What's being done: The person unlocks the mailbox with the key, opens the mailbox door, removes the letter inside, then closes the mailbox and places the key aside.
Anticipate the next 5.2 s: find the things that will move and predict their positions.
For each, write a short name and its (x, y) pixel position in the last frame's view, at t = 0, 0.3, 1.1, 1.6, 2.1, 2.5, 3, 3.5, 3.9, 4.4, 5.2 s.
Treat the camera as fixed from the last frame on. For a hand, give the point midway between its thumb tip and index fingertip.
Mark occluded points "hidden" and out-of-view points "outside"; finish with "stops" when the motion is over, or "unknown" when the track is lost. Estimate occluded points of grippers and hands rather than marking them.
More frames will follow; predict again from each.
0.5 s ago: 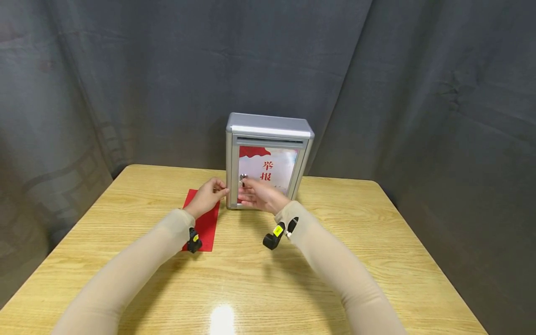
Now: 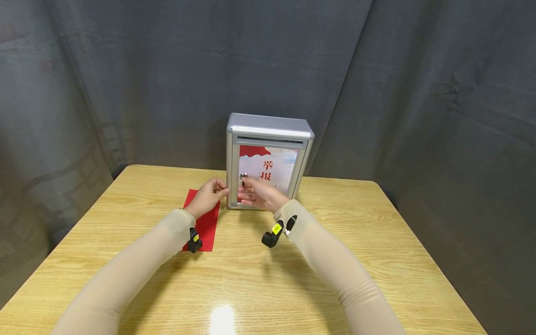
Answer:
small black-headed keys: (243, 181) (243, 180) (243, 180) (243, 179) (243, 180) (243, 181) (243, 181) (243, 181) (244, 181) (243, 183) (263, 215)
right hand: (243, 181) (243, 181) (241, 182) (240, 183) (245, 183) (246, 183) (246, 184) (245, 186) (246, 186) (245, 188) (269, 220)

